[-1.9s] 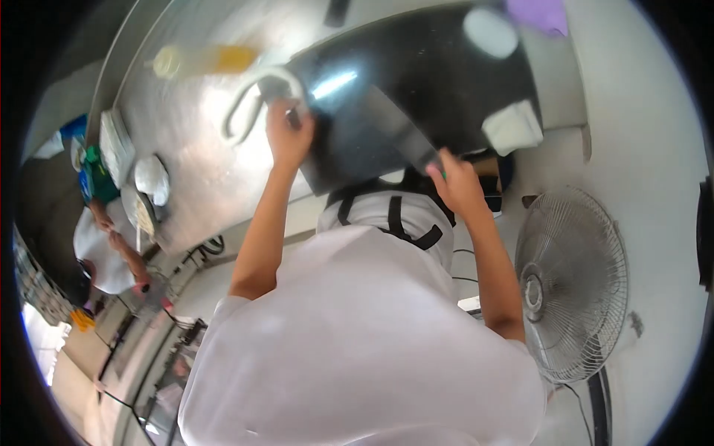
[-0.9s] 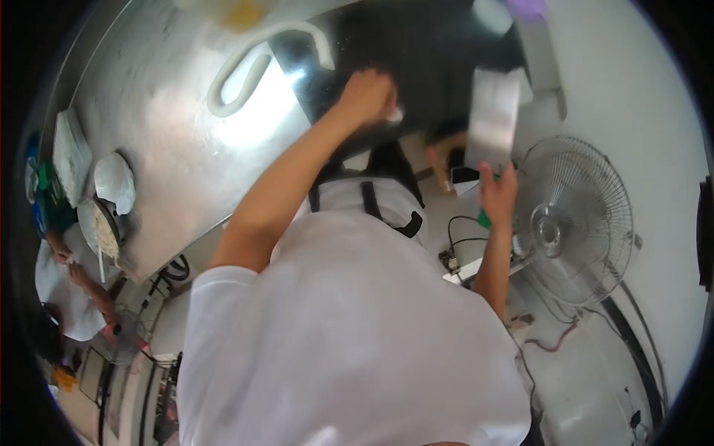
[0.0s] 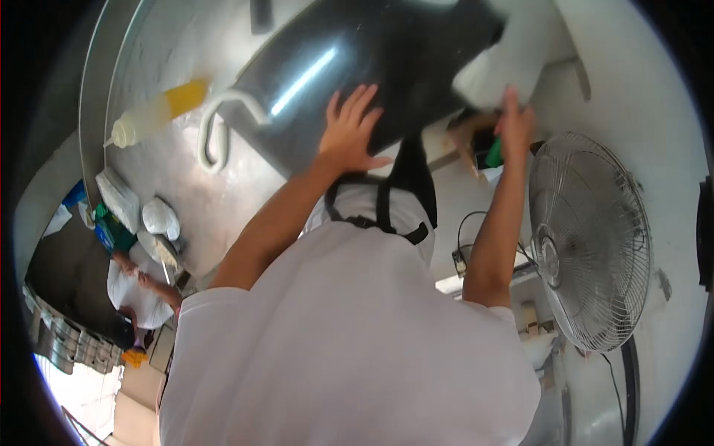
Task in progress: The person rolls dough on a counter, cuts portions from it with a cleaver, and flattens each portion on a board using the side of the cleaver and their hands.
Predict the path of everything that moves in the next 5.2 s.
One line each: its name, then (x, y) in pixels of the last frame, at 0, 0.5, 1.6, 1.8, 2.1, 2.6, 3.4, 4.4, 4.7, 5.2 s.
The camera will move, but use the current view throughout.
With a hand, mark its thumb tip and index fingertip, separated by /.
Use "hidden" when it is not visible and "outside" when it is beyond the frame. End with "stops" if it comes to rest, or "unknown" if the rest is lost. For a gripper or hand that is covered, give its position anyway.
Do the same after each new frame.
green-handled cleaver: (513, 72) (492, 139) (346, 137) (360, 137) (351, 142) (355, 147) (373, 136) (371, 149) (370, 153) (342, 184)
small white dough piece: (338, 157) (338, 167) hidden hidden hidden hidden (351, 175) (351, 175) (342, 168) (343, 153)
left hand: (392, 156)/(378, 108) (395, 135)/(384, 85) (379, 150)/(405, 104) (386, 156)/(420, 114) (373, 166)/(408, 119) (390, 162)/(412, 108) (406, 146)/(424, 95) unknown
right hand: (509, 89)/(503, 111) (472, 155)/(465, 169) (348, 175)/(378, 156) (354, 174)/(388, 159) (346, 176)/(378, 157) (364, 180)/(390, 154) (386, 171)/(411, 138) unknown

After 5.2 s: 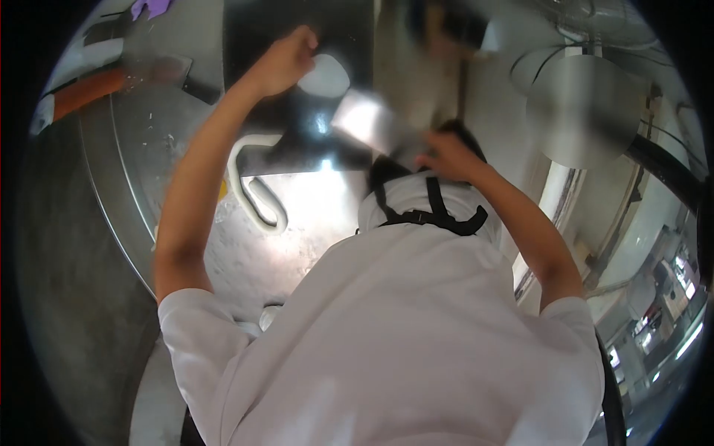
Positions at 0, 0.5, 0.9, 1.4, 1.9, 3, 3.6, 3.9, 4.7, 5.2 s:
green-handled cleaver: (379, 129) (373, 64) (358, 33) (296, 40) (259, 124) outside outside outside (334, 84) (336, 65)
long white dough rope: (252, 184) (252, 184) (252, 184) (232, 189) (245, 214) (241, 177) stops
small white dough piece: (324, 76) (272, 36) outside outside stops
small white dough piece: hidden hidden hidden hidden (267, 165) hidden hidden hidden hidden (348, 84)
left hand: (308, 59)/(312, 45) (272, 41)/(264, 24) outside (272, 150)/(261, 161) (278, 159)/(266, 167) (362, 50)/(311, 42) (373, 57)/(332, 49) (370, 51)/(333, 38) (360, 62)/(318, 29) (369, 53)/(336, 6)
right hand: (417, 157)/(421, 140) (414, 80)/(415, 69) (405, 36)/(408, 26) (338, 19)/(329, 12) (280, 91)/(271, 87) outside outside outside/(417, 12) (367, 93)/(371, 62) (370, 94)/(374, 57)

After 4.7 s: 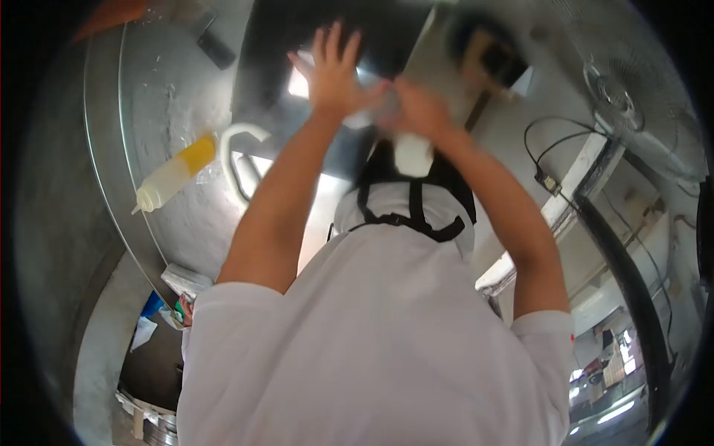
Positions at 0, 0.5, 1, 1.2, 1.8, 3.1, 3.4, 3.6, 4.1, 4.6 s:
green-handled cleaver: (351, 94) (360, 75) (364, 63) (360, 103) (367, 81) (373, 53) (407, 49) (376, 92) (389, 146) (382, 92)
small white dough piece: hidden (364, 109) (364, 109) (364, 109) (364, 109) (364, 109) (364, 109) (360, 118) (337, 67) outside
left hand: (386, 79)/(357, 31) (398, 74)/(386, 14) (401, 67)/(394, 6) (400, 103)/(411, 45) (409, 78)/(386, 21) (399, 47)/outside (358, 97)/(395, 81) (350, 90)/(380, 81) (317, 58)/(318, 53) outside
right hand: (380, 113)/(396, 82) (383, 114)/(402, 78) (378, 104)/(395, 70) (375, 138)/(392, 98) (409, 112)/(411, 74) (403, 77)/(414, 44) (398, 65)/(401, 43) (388, 132)/(398, 114) (413, 191)/(424, 175) (427, 110)/(434, 91)

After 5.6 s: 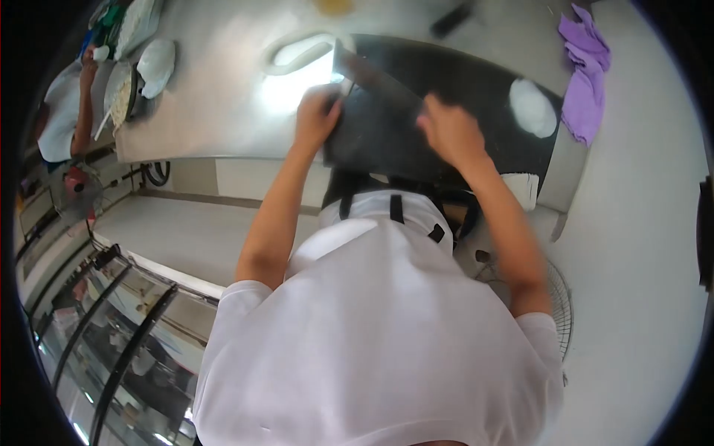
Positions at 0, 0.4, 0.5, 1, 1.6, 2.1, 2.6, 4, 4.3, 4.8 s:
green-handled cleaver: (383, 85) (375, 106) (390, 121) (437, 226) (516, 206) (513, 200) (421, 231) (407, 159) (439, 159) (433, 158)
small white dough piece: (345, 87) (331, 91) (330, 96) (398, 158) hidden hidden hidden hidden (411, 173) (411, 173)
left hand: (339, 97)/(336, 85) (334, 88)/(335, 79) (342, 98)/(343, 90) (405, 146)/(436, 131) (437, 182)/(460, 144) (433, 194)/(452, 159) (439, 185)/(472, 156) (416, 186)/(458, 185) (440, 186)/(491, 179) (441, 190)/(489, 172)
right hand: (422, 119)/(431, 108) (385, 142)/(403, 132) (386, 162)/(405, 155) (407, 235)/(410, 239) (509, 213)/(494, 217) (501, 209)/(483, 209) (402, 231)/(386, 234) (378, 179)/(408, 184) (406, 174)/(439, 176) (400, 190)/(429, 182)

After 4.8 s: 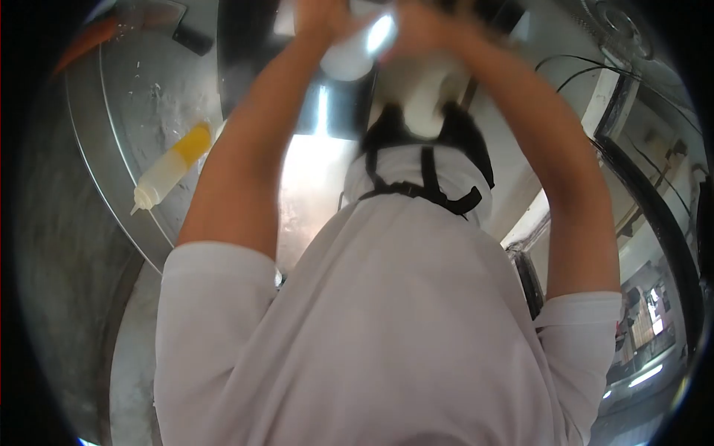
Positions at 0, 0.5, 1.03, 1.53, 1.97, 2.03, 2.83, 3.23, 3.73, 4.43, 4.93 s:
green-handled cleaver: (346, 25) (353, 41) (361, 13) (349, 28) (397, 6) (405, 3) (441, 61) (350, 47) outside (333, 39) (341, 5)
small white dough piece: (346, 60) (346, 60) (346, 60) (346, 60) (346, 60) (346, 60) (329, 36) outside outside stops
left hand: (392, 14)/outside (394, 25)/outside outside (381, 17)/outside unknown
right hand: (392, 63)/(386, 26) (400, 70)/(396, 29) (409, 31)/outside (396, 52)/(390, 10) unknown

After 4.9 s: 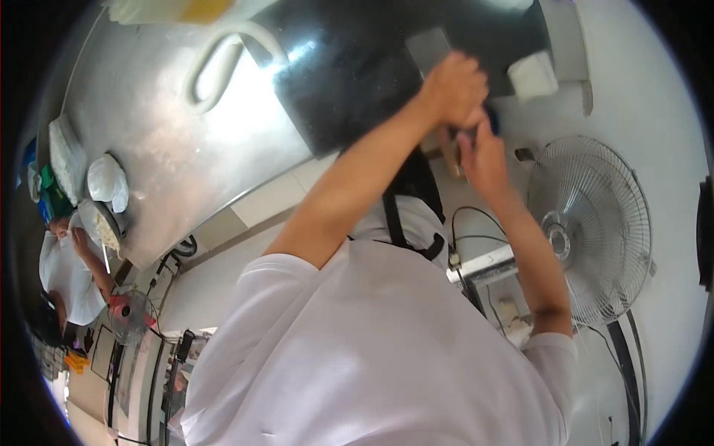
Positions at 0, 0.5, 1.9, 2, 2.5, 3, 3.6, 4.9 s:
green-handled cleaver: (444, 76) (412, 71) outside outside outside hidden outside hidden
left hand: (474, 111)/(472, 94) (449, 94)/(448, 81) (312, 24)/(299, 63) (304, 5)/(287, 44) outside/(277, 20) outside (305, 8)/(283, 35) (223, 4)/(213, 38)
right hand: (458, 132)/(468, 114) (435, 125)/(443, 107) outside outside outside unknown

